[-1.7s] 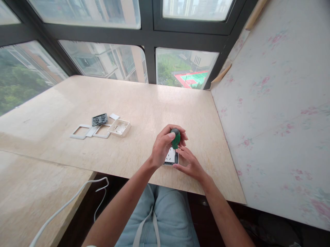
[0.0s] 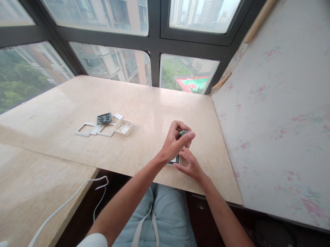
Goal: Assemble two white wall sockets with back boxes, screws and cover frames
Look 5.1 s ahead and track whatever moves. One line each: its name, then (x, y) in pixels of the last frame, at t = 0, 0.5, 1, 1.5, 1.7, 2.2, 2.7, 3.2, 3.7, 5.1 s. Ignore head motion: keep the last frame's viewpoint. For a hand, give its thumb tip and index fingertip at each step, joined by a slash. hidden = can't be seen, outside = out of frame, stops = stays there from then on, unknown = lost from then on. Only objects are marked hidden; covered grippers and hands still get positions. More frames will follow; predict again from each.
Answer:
green-handled screwdriver: (181, 136) (180, 142) (180, 144) (181, 137) (181, 144) (179, 142) (175, 139) (179, 142) (177, 136) (183, 135)
left hand: (192, 131)/(184, 130) (181, 125)/(188, 134) (184, 127)/(191, 134) (194, 136)/(186, 132) (188, 129)/(193, 136) (192, 133)/(185, 134) (179, 122)/(181, 130) (186, 126)/(193, 135) (191, 133)/(183, 131) (195, 135)/(190, 134)

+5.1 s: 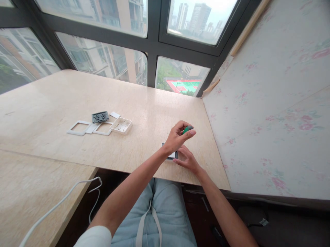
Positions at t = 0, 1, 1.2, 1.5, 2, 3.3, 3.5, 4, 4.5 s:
green-handled screwdriver: (186, 131) (182, 135) (183, 134) (183, 139) (178, 133) (143, 138) (156, 133) (180, 136) (176, 137)
white socket mounted in back box: (172, 154) (172, 155) (172, 154) (171, 155) (170, 152) (154, 159) (154, 159) (168, 151) (169, 151)
left hand: (196, 131)/(191, 131) (183, 120)/(188, 127) (186, 121)/(186, 128) (190, 128)/(190, 132) (178, 115)/(187, 126) (129, 130)/(146, 122) (138, 135)/(147, 129) (169, 159)/(165, 137) (168, 159)/(169, 142)
right hand: (174, 160)/(174, 151) (174, 160)/(174, 150) (174, 161)/(174, 150) (174, 160)/(174, 150) (174, 161)/(173, 149) (141, 142)/(142, 132) (156, 138)/(158, 127) (183, 138)/(188, 127) (177, 140)/(181, 129)

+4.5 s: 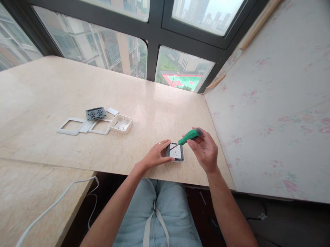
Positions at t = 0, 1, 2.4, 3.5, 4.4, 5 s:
green-handled screwdriver: (186, 139) (185, 138) (180, 140) stops
right hand: (189, 142)/(192, 129) (188, 141)/(192, 129) (180, 146)/(182, 133) (185, 137)/(180, 125) (179, 135)/(178, 130) (173, 133)/(175, 129)

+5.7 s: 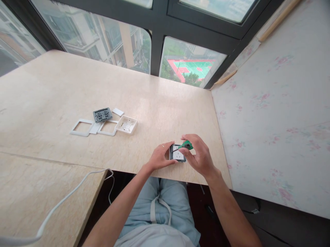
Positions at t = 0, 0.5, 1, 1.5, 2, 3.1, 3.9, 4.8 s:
right hand: (182, 148)/(181, 137) (186, 147)/(186, 141) (190, 146)/(185, 136) (190, 146)/(182, 132) (187, 140)/(185, 134) (181, 148)/(182, 140) (187, 146)/(185, 133) (183, 146)/(179, 137)

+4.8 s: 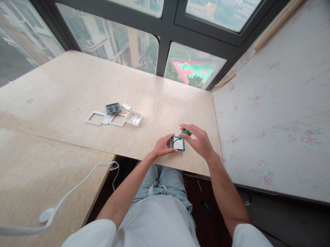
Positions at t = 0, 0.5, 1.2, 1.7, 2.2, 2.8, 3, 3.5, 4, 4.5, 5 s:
green-handled screwdriver: (183, 135) (183, 135) (184, 133) (186, 134) (186, 134) (188, 135) (197, 129) (190, 128) (183, 128) (180, 128) (180, 128)
right hand: (182, 133)/(179, 127) (184, 137)/(180, 125) (184, 134)/(182, 125) (181, 132)/(182, 126) (184, 133)/(184, 130) (187, 129)/(194, 132) (202, 126)/(206, 127) (194, 129)/(198, 130) (187, 128)/(190, 129) (183, 132)/(184, 128) (185, 132)/(182, 127)

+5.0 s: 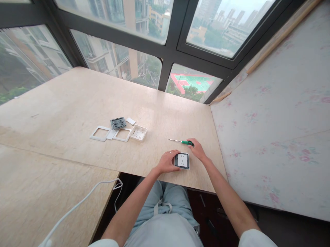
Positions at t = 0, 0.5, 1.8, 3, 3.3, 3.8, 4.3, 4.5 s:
green-handled screwdriver: (184, 142) (193, 146) (215, 152) stops
left hand: (181, 171)/(181, 153) (180, 170)/(181, 152) (180, 169)/(178, 148) (182, 170)/(178, 148) (182, 172)/(176, 149) (163, 165)/(157, 153) (120, 145)/(117, 141) (108, 143)/(104, 138)
right hand: (189, 146)/(186, 141) (200, 150)/(194, 146) (207, 154)/(204, 148) (185, 168)/(187, 151) stops

